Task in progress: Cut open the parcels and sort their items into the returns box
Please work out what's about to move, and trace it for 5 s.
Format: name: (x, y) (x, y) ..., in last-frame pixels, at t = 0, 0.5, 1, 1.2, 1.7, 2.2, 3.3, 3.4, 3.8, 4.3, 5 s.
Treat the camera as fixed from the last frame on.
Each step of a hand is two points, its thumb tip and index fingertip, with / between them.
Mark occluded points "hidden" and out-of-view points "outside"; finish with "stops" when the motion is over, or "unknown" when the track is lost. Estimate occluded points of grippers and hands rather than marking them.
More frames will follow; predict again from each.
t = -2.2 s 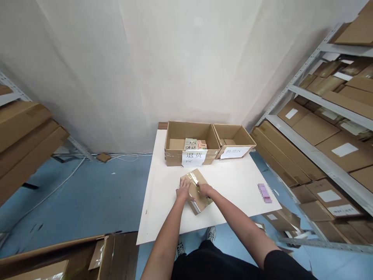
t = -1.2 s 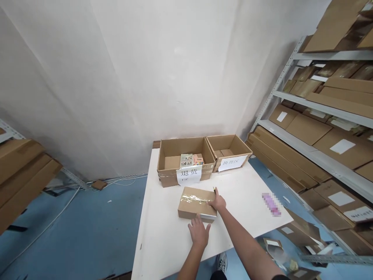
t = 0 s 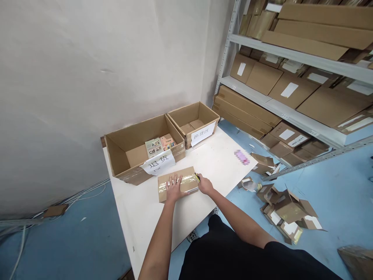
taped brown cardboard parcel: hidden (178, 183) (178, 184) (178, 183) (178, 184) (178, 185) (204, 170) (204, 170) (200, 174) stops
black and yellow utility knife: (198, 178) (201, 180) (202, 182) (203, 183) (205, 181) hidden (205, 150) (213, 155) (211, 154) (215, 164) (220, 168)

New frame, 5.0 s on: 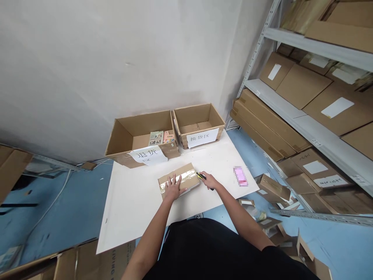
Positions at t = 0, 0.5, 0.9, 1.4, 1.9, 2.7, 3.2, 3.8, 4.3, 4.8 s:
taped brown cardboard parcel: (179, 181) (179, 181) (179, 183) (178, 184) (179, 183) (179, 187) (159, 187) (162, 185) (153, 188) (124, 201)
small colorful product box: hidden hidden hidden (175, 184) (175, 184) (176, 191) (156, 190) (156, 188) (142, 181) (172, 172)
translucent white packing wrap: hidden hidden hidden hidden (169, 186) (169, 186) (155, 184) (160, 184) (147, 189) (168, 182)
left hand: (186, 187)/(180, 176) (177, 179)/(173, 170) (177, 181)/(171, 173) (166, 182)/(168, 189) (159, 185)/(157, 179) (180, 209)/(178, 209) (160, 208)/(160, 209) (162, 208)/(161, 209) (150, 208)/(149, 211) (119, 224)/(123, 222)
right hand: (202, 180)/(199, 174) (212, 178)/(213, 179) (189, 179)/(198, 173) (181, 174)/(187, 161) (192, 176)/(195, 165) (180, 185)/(177, 182) (165, 205)/(156, 190) (161, 199)/(159, 191) (162, 185)/(151, 178) (181, 183)/(175, 174)

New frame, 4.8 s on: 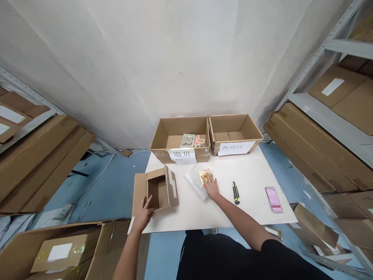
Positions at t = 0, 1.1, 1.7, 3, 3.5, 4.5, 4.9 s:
small colorful product box: (206, 176) (213, 186) (210, 186) (209, 157) (207, 156) (202, 154) (200, 152)
translucent white packing wrap: (196, 184) (185, 209) (190, 197) stops
left hand: (151, 212)/(154, 211) (188, 208)/(186, 202) (203, 189)/(203, 184) (214, 167)/(212, 155) (205, 163)/(201, 151) (202, 160)/(199, 149) (194, 160)/(192, 146)
right hand: (208, 188)/(203, 178) (214, 204)/(212, 192) (215, 203)/(211, 190) (216, 173)/(213, 159) (222, 165)/(220, 154) (212, 158)/(210, 150) (209, 153)/(208, 144)

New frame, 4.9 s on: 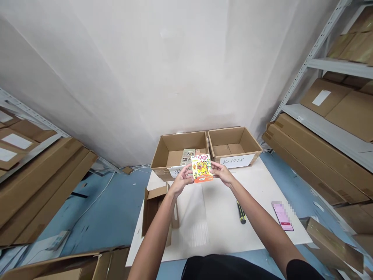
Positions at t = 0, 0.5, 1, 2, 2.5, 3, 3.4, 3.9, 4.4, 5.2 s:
taped brown cardboard parcel: (156, 212) (156, 212) (156, 212) (163, 212) (169, 210) (205, 221) (254, 238) outside outside outside
small colorful product box: (202, 168) (199, 156) stops
translucent white packing wrap: (194, 219) (194, 219) (200, 216) (188, 186) (169, 206) (209, 219) (254, 241) outside hidden hidden
left hand: (195, 180)/(192, 165) (186, 160)/(182, 153) (195, 211)/(189, 199) (164, 227)/(167, 216) (160, 247)/(159, 228) (186, 252)/(192, 247) (242, 275)/(243, 274) outside outside (243, 266)/(246, 246)
right hand: (210, 171)/(208, 162) (206, 151)/(208, 147) (206, 220)/(209, 218) (185, 197)/(185, 192) (159, 237)/(156, 233) (191, 249)/(191, 235) outside outside unknown

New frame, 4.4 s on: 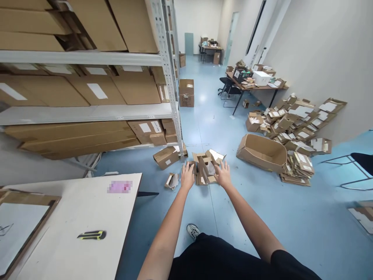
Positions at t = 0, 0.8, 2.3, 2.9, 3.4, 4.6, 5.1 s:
left hand: (192, 175)/(194, 165) outside unknown
right hand: (216, 174)/(215, 166) (96, 259)/(77, 257) unknown

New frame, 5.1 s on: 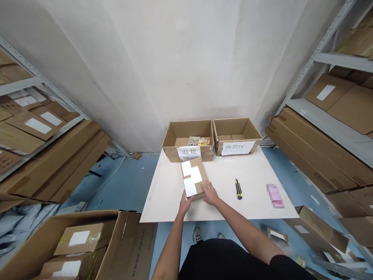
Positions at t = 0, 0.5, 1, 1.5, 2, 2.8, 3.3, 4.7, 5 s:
black and yellow utility knife: (238, 189) (238, 189) (238, 189) (237, 185) (231, 172) (208, 174) (219, 194) (232, 180) (231, 180)
taped cardboard parcel with white labels: (195, 178) (198, 179) (201, 178) (209, 181) (210, 182) (208, 183) (209, 182) (207, 180) (207, 179)
left hand: (194, 197)/(187, 186) (203, 198)/(202, 188) (197, 190)/(200, 172) (210, 193)/(204, 176) (210, 196)/(204, 177) (211, 195)/(205, 177) (205, 193)/(205, 177) (217, 188)/(213, 178) (217, 189)/(213, 178)
right hand: (204, 200)/(201, 184) (215, 196)/(213, 182) (203, 197)/(203, 187) (236, 189)/(238, 182) (230, 177)/(231, 171) (211, 181)/(207, 172) (222, 203)/(217, 193) (232, 183)/(230, 178) (232, 183)/(230, 178)

